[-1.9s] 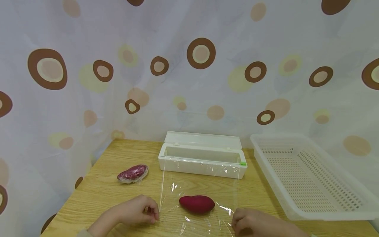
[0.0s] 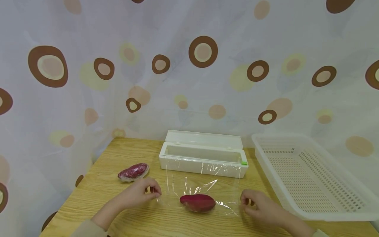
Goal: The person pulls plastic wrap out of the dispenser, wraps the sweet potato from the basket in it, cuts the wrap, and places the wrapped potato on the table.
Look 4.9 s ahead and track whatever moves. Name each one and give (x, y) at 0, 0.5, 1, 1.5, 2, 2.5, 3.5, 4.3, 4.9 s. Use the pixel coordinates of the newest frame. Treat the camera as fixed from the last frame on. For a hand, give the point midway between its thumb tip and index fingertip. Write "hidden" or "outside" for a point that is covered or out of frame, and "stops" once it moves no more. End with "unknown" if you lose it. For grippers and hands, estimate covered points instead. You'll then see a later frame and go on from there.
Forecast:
dark red sweet potato: (198, 203) (198, 203) (198, 203) (198, 203) (198, 203) (197, 203) (196, 198) (197, 195) (197, 192)
clear plastic wrap sheet: (201, 188) (201, 188) (200, 188) (200, 188) (200, 188) (200, 187) (200, 181) stops
left hand: (166, 192) (166, 188) (166, 189) (166, 193) (166, 194) (165, 195) (193, 193) (196, 192) (196, 188)
right hand: (247, 203) (244, 201) (242, 201) (240, 203) (238, 193) (209, 203) (204, 195) (206, 193) (207, 190)

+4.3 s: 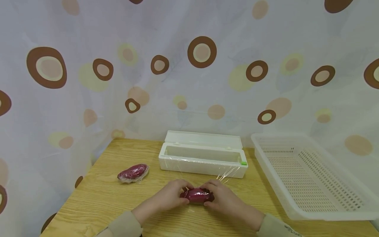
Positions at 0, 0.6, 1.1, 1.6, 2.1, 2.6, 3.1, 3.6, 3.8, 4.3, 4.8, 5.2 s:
dark red sweet potato: (197, 196) (197, 192) (197, 190) (197, 189) (198, 186) (198, 184) (197, 180) stops
clear plastic wrap sheet: (200, 181) (200, 180) (200, 179) (200, 178) (200, 176) (200, 175) stops
left hand: (196, 192) (196, 188) (195, 184) (195, 182) (197, 182) (195, 180) (194, 178) (194, 175) stops
right hand: (206, 193) (207, 190) (207, 187) (208, 185) (209, 185) (209, 182) (210, 180) (211, 176) (210, 175) (211, 174) (223, 166) (236, 160)

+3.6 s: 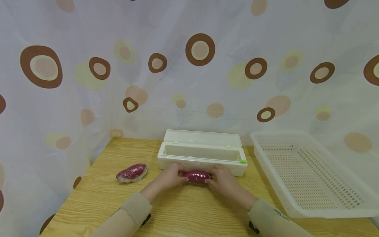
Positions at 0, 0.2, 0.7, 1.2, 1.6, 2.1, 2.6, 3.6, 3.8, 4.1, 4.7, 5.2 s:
left hand: (193, 174) (194, 173) (193, 173) (193, 173) (193, 173) (193, 173) (193, 173) (196, 166) (200, 162) (205, 157) (216, 153) (224, 151)
right hand: (210, 175) (209, 173) (210, 173) (222, 165) (235, 159) (241, 155) stops

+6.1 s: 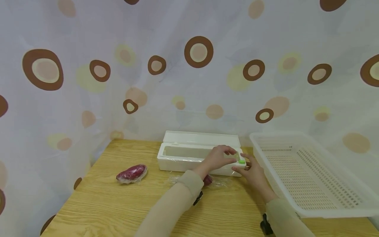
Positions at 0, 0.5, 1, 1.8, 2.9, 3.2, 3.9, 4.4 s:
green slide cutter: (242, 161) (243, 162) (244, 162) (242, 163) (240, 163) (239, 163) (237, 162) (234, 162)

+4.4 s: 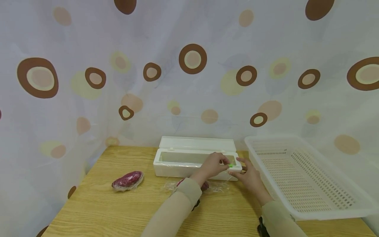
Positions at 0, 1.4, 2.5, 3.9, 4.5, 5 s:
green slide cutter: (230, 165) (221, 165) (206, 164) (196, 164) (189, 164) (184, 163)
left hand: (232, 164) (223, 164) (210, 163) (200, 162) (193, 162) (189, 162)

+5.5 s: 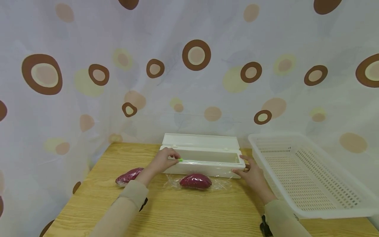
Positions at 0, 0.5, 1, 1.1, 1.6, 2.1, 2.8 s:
green slide cutter: (180, 160) (178, 159) (174, 160) (171, 160) (163, 159) (161, 159) (160, 157)
left hand: (185, 159) (182, 159) (178, 158) (176, 158) (168, 157) (166, 157) (170, 158)

